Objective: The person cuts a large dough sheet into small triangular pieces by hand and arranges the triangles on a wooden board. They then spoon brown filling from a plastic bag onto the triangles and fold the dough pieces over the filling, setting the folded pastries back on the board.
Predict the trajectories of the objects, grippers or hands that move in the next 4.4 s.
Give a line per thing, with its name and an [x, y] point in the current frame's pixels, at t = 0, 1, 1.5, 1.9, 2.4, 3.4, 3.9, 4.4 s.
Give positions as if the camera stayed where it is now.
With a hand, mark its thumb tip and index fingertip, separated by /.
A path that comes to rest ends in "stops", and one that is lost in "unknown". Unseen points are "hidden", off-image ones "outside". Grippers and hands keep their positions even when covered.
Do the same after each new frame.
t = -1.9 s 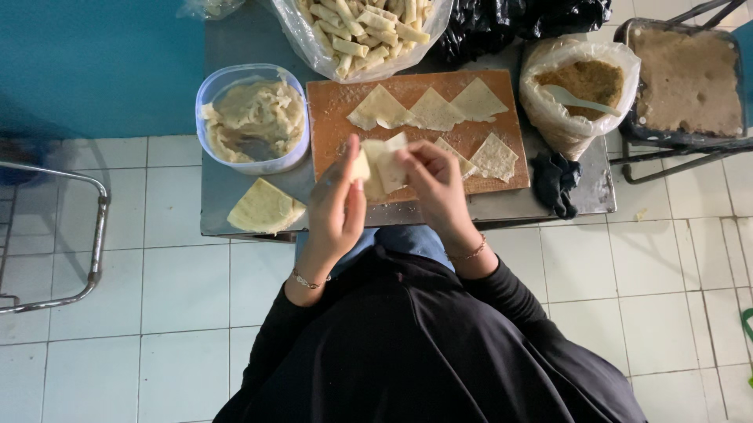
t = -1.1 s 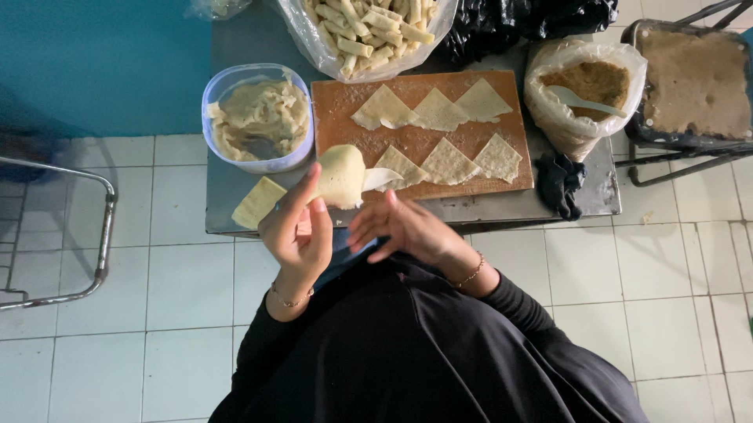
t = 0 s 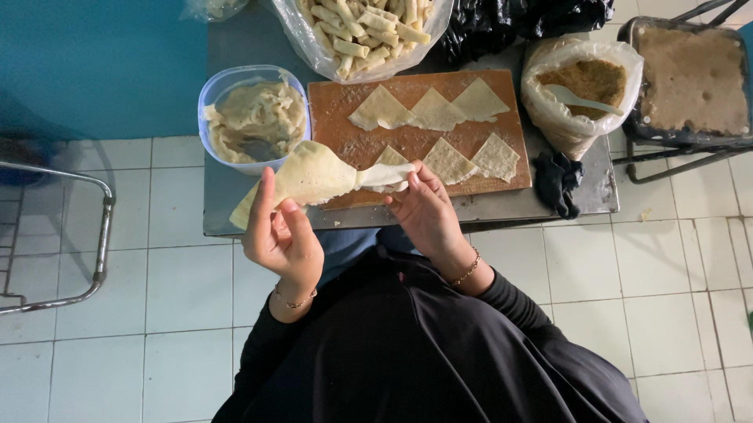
stack of dough wrappers: [313, 174] [344, 179] [358, 174] [361, 171] [354, 193] [369, 200] [311, 180] [239, 175]
triangular dough wrapper: [385, 175] [384, 213] [387, 213] [387, 210] [388, 219] [398, 230] [401, 213] [382, 178]
left hand: [286, 200]/[267, 170] [366, 193]/[335, 169] [386, 192]/[348, 156] [390, 194]/[352, 153] [387, 203]/[364, 203] [388, 212]/[380, 222] [342, 192]/[321, 198] [281, 172]/[265, 180]
right hand: [415, 175]/[408, 173] [389, 200]/[389, 176] [389, 201]/[387, 192] [394, 198]/[394, 192] [393, 206]/[396, 203] [399, 214]/[398, 212] [404, 205]/[404, 196] [417, 189]/[384, 168]

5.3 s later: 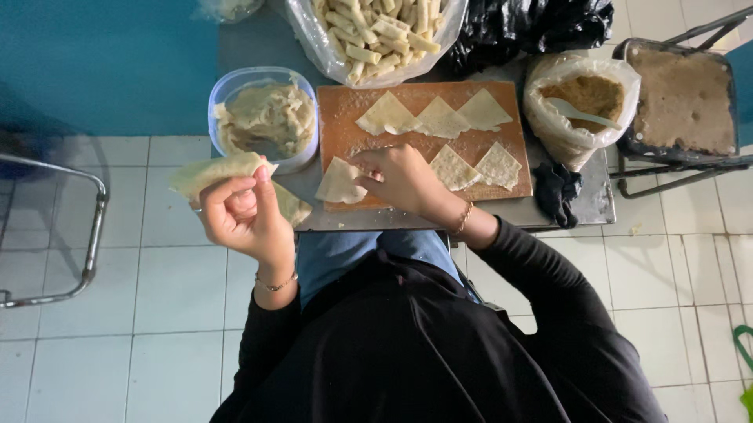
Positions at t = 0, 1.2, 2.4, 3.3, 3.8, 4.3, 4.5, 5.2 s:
stack of dough wrappers: [220, 174] [274, 205] [258, 207] [270, 210] stops
left hand: [263, 168]/[246, 177] [293, 227]/[276, 185] [327, 200]/[313, 167] [363, 220]/[356, 187] [364, 217]/[356, 188] [366, 218]/[356, 191] [366, 219]/[355, 190] [385, 211]/[372, 180]
right hand: [354, 181]/[349, 162] [349, 169]/[347, 153] [260, 156]/[247, 136] [383, 155]/[369, 129] [361, 202]/[366, 179] [360, 214]/[346, 179] [359, 223]/[342, 178] [427, 159]/[425, 140]

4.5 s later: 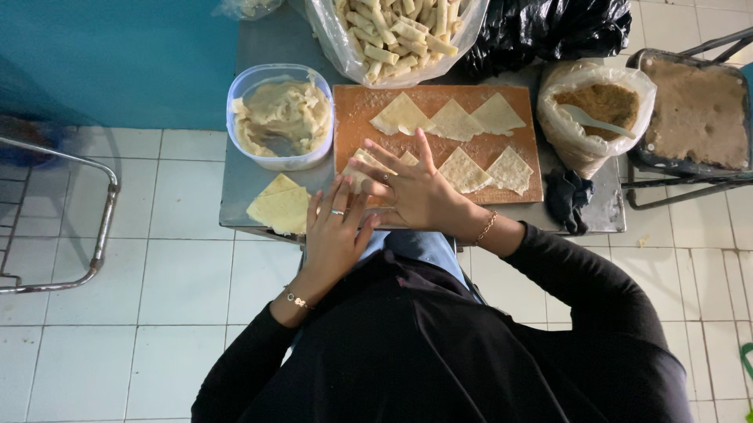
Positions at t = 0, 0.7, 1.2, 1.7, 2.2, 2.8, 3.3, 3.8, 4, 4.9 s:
left hand: [374, 218]/[364, 189] [394, 211]/[381, 180] [409, 217]/[403, 183] [408, 216]/[402, 181] [409, 217]/[401, 183] [444, 217]/[437, 180] [444, 218]/[444, 181] [444, 218]/[444, 182] [444, 218]/[444, 181] [470, 203]/[467, 175]
right hand: [367, 222]/[352, 177] [438, 161]/[436, 142] [417, 196]/[413, 155] [409, 208]/[408, 177] [401, 219]/[408, 178] [479, 172]/[488, 157] [452, 198]/[457, 163] [442, 211]/[449, 175] [439, 215]/[449, 175] [549, 162]/[521, 152]

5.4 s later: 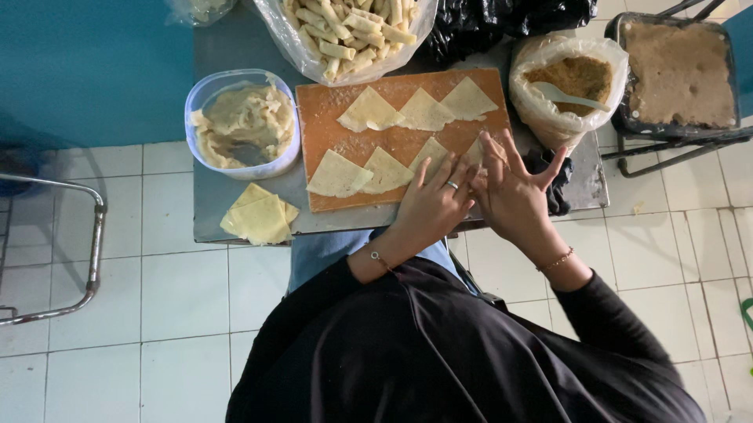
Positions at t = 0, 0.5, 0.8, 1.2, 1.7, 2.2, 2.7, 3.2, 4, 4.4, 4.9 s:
blue plastic tub of pale paste: [242, 123] [242, 123] [242, 123] [242, 123] [242, 123] [242, 123] [242, 123] [242, 123] [242, 123] [254, 122] [263, 123]
left hand: [470, 202]/[472, 167] [469, 202]/[474, 163] [468, 201]/[472, 164] [469, 203]/[474, 161] [463, 187]/[467, 160] [455, 140]/[454, 121] [448, 140]/[449, 134] [455, 152]/[458, 115] [344, 208]/[315, 190] [223, 142]/[220, 115] [230, 179]/[204, 137]
right hand: [475, 181]/[484, 148] [485, 189]/[484, 145] [472, 193]/[482, 157] [482, 157]/[493, 123] [469, 65]/[471, 37] [470, 102]/[462, 60] [473, 107]/[467, 65] [464, 108]/[462, 72] [389, 138]/[384, 118] [338, 171]/[329, 151] [295, 179]/[276, 145]

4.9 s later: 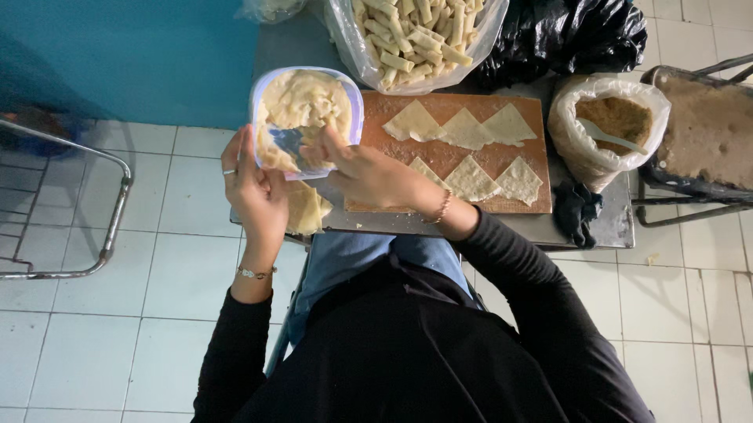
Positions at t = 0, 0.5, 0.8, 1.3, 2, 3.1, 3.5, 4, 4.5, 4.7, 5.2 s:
left hand: [264, 167]/[249, 124] [269, 174]/[254, 130] [266, 174]/[255, 129] [265, 155]/[254, 110] [263, 132]/[250, 99] [435, 172]/[438, 143] [442, 176]/[444, 143] [427, 175]/[419, 132] [424, 176]/[412, 140] stops
right hand: [328, 176]/[318, 141] [308, 173]/[298, 142] [303, 171]/[299, 147] [348, 150]/[340, 121] [486, 119]/[494, 96] [469, 148]/[463, 110] [456, 156]/[445, 115] [461, 131]/[467, 98] [415, 140]/[407, 102] [425, 133]/[408, 100] [423, 130]/[416, 96]

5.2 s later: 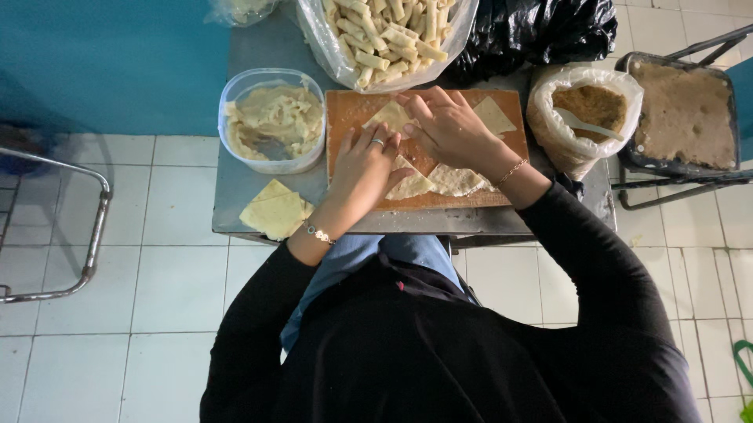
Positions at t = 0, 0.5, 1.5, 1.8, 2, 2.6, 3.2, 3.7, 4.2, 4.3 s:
left hand: [412, 172]/[395, 135] [414, 173]/[395, 134] [425, 187]/[402, 154] [411, 221]/[408, 207] [411, 232]/[406, 221] [415, 234]/[403, 222] [413, 237]/[404, 231] [411, 248]/[400, 243] [414, 248]/[411, 236] [414, 249]/[411, 236]
right hand: [405, 127]/[396, 94] [395, 154]/[388, 109] [395, 135]/[400, 125] [337, 172]/[322, 136] [350, 172]/[348, 146] [364, 143]/[368, 129] [362, 146]/[352, 129] [346, 198]/[349, 184] [332, 195]/[307, 176] [338, 195]/[309, 176]

